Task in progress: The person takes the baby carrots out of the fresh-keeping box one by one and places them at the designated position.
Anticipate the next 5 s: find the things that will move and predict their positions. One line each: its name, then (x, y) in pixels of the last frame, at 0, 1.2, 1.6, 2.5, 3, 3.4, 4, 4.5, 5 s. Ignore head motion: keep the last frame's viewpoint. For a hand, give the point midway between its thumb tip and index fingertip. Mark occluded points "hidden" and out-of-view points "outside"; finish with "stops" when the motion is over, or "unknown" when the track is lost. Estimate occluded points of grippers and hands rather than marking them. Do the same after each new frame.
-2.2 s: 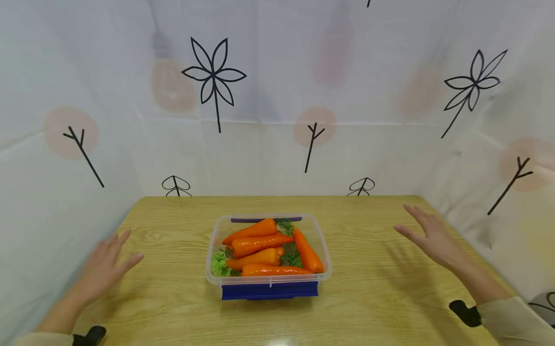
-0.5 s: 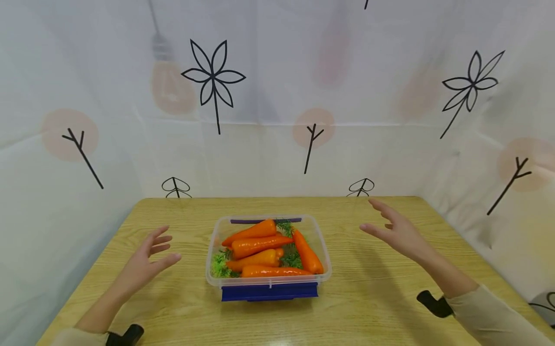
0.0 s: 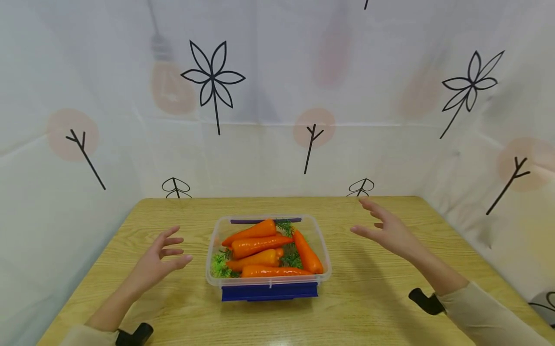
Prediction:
orange carrot with broad dark green leaves: (308, 254) (308, 254) (308, 254) (308, 254) (308, 254) (304, 254) (299, 253) (295, 245) (301, 235)
left hand: (191, 242) (217, 252) stops
right hand: (364, 213) (334, 223) (322, 228) (308, 235) (301, 252) (302, 256) (301, 251) (299, 253) (305, 238)

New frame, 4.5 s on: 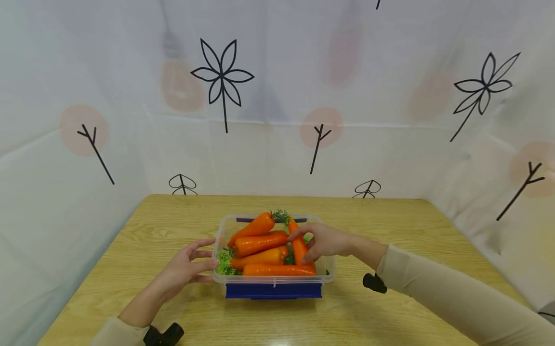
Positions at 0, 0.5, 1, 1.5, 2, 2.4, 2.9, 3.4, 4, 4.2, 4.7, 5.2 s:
orange carrot with broad dark green leaves: (299, 245) (307, 235) (322, 220) (340, 214) (353, 217) (353, 228) (350, 236) stops
right hand: (303, 253) (310, 239) (326, 219) (346, 213) (359, 214) (360, 224) (358, 232) (355, 235) (363, 227) (365, 222) (359, 215) (346, 210)

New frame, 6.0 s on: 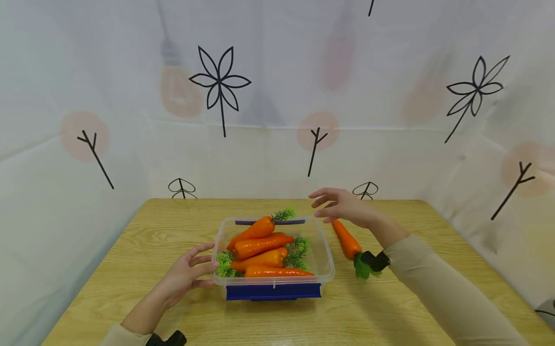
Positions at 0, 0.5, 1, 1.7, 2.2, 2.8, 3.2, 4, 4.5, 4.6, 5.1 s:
orange carrot with feathery green top: (256, 231) (256, 231) (256, 231) (256, 231) (256, 231) (258, 233) (258, 232) (262, 234) (268, 224) (272, 220) (292, 217)
right hand: (320, 207) (304, 206) (290, 204) (269, 206) (258, 215) (275, 233) (276, 232) (275, 240) (283, 232) (286, 229) (305, 227)

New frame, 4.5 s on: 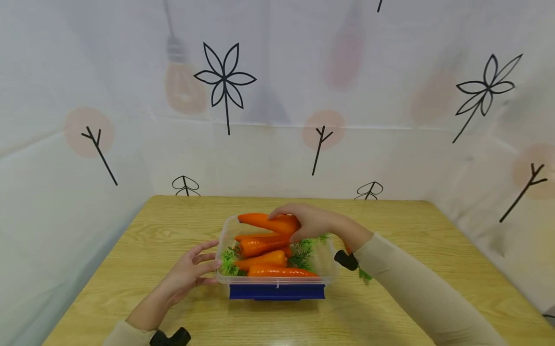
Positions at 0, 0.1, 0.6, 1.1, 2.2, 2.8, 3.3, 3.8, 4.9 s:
orange carrot with feathery green top: (272, 223) (277, 220) (297, 217) (319, 216) (363, 221) (370, 227) (370, 233) (368, 237) (368, 238)
right hand: (287, 231) (290, 229) (310, 227) (331, 228) (372, 232) (378, 237) (379, 243) (379, 247) (383, 235)

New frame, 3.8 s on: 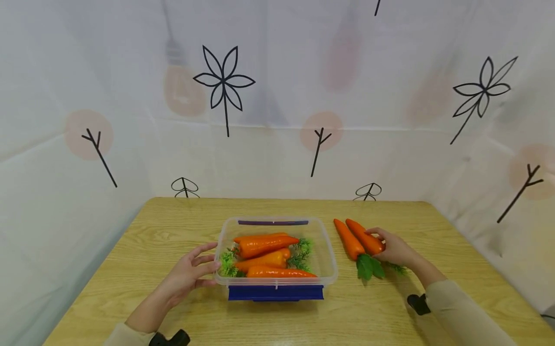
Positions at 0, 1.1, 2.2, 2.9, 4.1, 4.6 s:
right hand: (377, 248) (381, 236) (353, 225) (333, 220) (283, 223) (270, 236)

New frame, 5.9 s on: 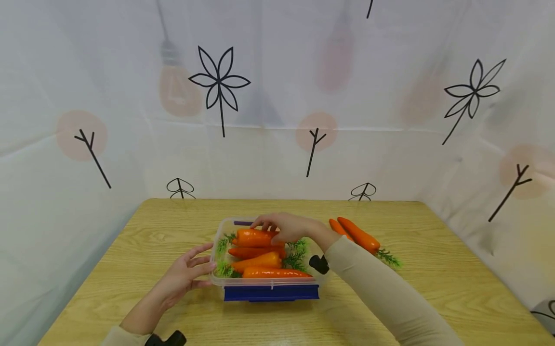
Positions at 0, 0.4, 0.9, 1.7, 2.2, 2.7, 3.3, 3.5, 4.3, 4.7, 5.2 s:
orange carrot with feathery green top: (263, 238) (265, 228) (279, 213) (313, 213) (332, 218) (352, 225) (376, 229) (382, 228) (380, 229) (372, 234) (370, 235)
right hand: (268, 236) (271, 225) (287, 210) (323, 208) (341, 214) (362, 219) (386, 223) (392, 223) (387, 227) (380, 234) (383, 225)

